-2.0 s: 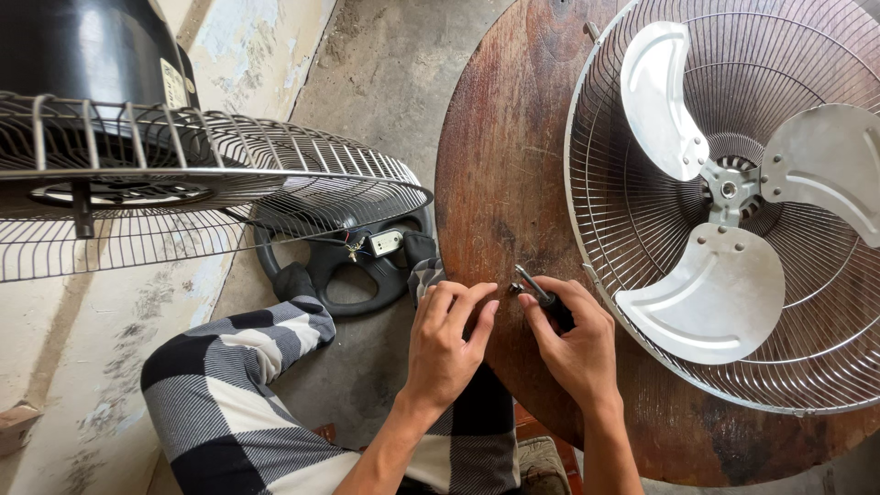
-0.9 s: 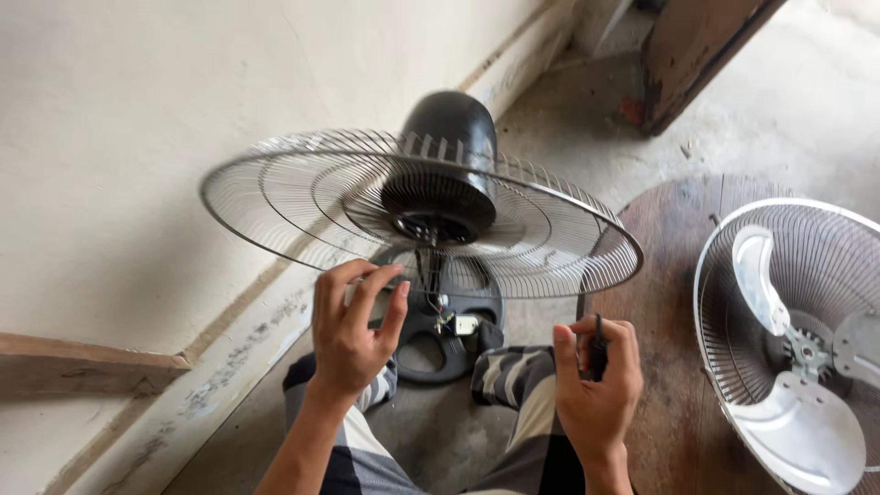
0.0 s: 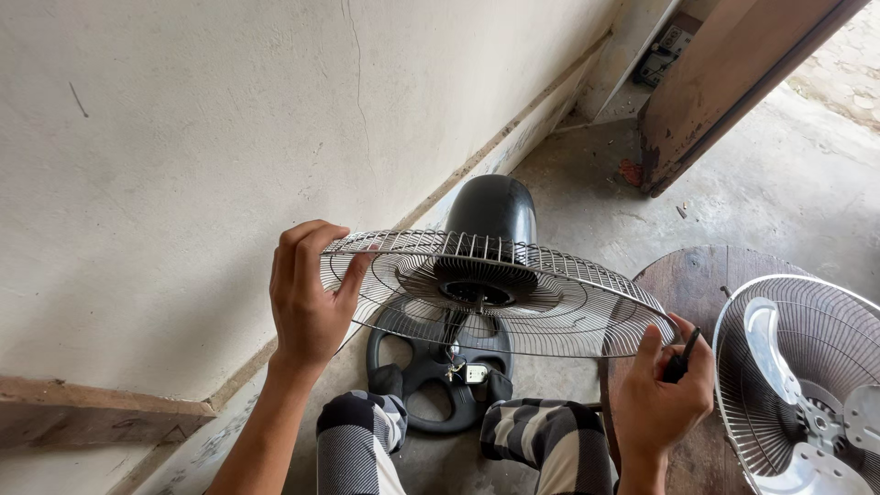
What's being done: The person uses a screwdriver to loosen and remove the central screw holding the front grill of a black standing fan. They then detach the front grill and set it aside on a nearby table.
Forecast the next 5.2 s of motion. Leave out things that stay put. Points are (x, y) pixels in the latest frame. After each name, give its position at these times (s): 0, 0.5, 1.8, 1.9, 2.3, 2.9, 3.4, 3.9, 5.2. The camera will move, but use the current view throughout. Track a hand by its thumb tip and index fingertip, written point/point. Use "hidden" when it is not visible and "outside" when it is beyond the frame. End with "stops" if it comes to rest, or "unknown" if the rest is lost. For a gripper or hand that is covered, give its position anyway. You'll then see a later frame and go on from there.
black-handled screwdriver: (679, 362) (672, 357) (802, 483) outside outside outside outside outside outside
wire fan grill with black centre ring: (488, 286) (479, 290) (523, 368) (535, 375) (606, 364) (789, 434) (836, 464) (806, 427) (804, 412)
left hand: (373, 253)/(344, 232) (328, 265)/(308, 254) (303, 344)/(300, 335) (316, 350)/(311, 342) (402, 335)/(400, 334) (635, 337)/(626, 334) (713, 340)/(704, 344) (726, 316)/(704, 313) (760, 389)/(739, 352)
right hand: (652, 329)/(675, 321) (655, 332)/(651, 355) (771, 439)/(773, 439) (793, 455)/(801, 451) outside outside outside outside outside

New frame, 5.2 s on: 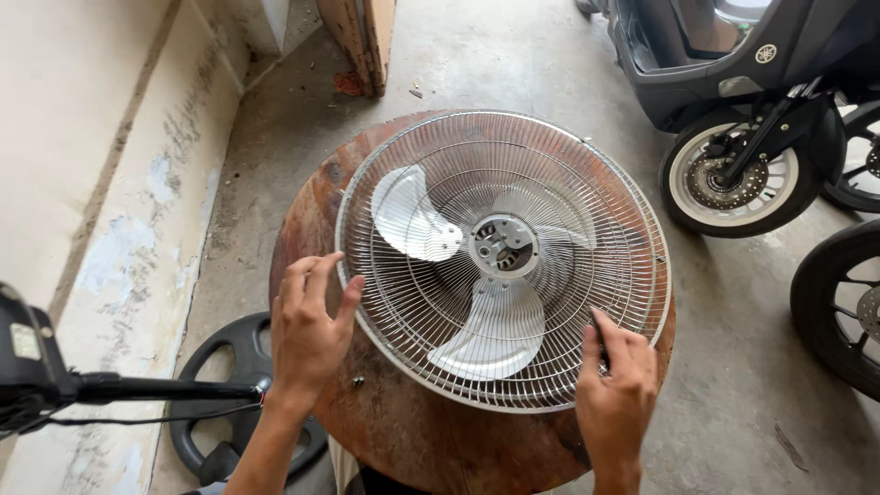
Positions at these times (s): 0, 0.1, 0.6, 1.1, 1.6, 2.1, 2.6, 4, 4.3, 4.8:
black-handled screwdriver: (601, 351) (569, 350) (407, 395) (203, 465) (132, 459) (140, 416) (132, 404) (96, 402) (98, 407) (97, 396)
black standing fan motor head: (25, 360) (25, 360) (25, 360) (25, 360) (5, 334) (14, 333) outside (12, 335) outside outside
left hand: (361, 281)/(337, 254) (355, 300)/(332, 271) (231, 397)/(207, 366) outside outside outside outside outside outside outside
right hand: (588, 330)/(596, 311) (555, 338)/(563, 315) (394, 381)/(388, 353) (186, 460)/(184, 427) (127, 467)/(114, 417) (137, 430)/(132, 387) (124, 415)/(126, 376) (86, 409)/(97, 376) (83, 398)/(86, 378) (80, 407)/(91, 377)

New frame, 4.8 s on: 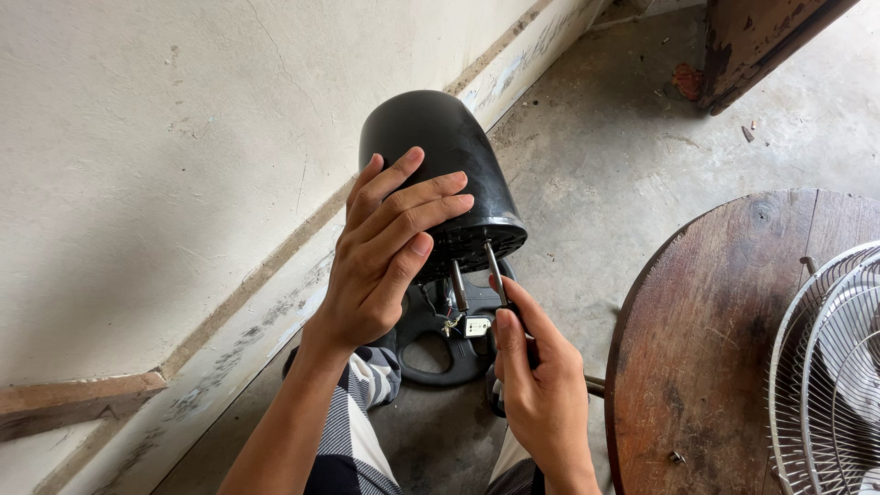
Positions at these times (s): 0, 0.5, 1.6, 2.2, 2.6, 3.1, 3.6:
left hand: (421, 233)/(469, 204) (424, 232)/(472, 204) (476, 255)/(470, 212) stops
right hand: (501, 318)/(497, 283) (500, 315)/(502, 285) (509, 334)/(512, 282) (494, 335)/(504, 284) (492, 334)/(506, 284) (496, 334)/(508, 287) (493, 335)/(513, 296)

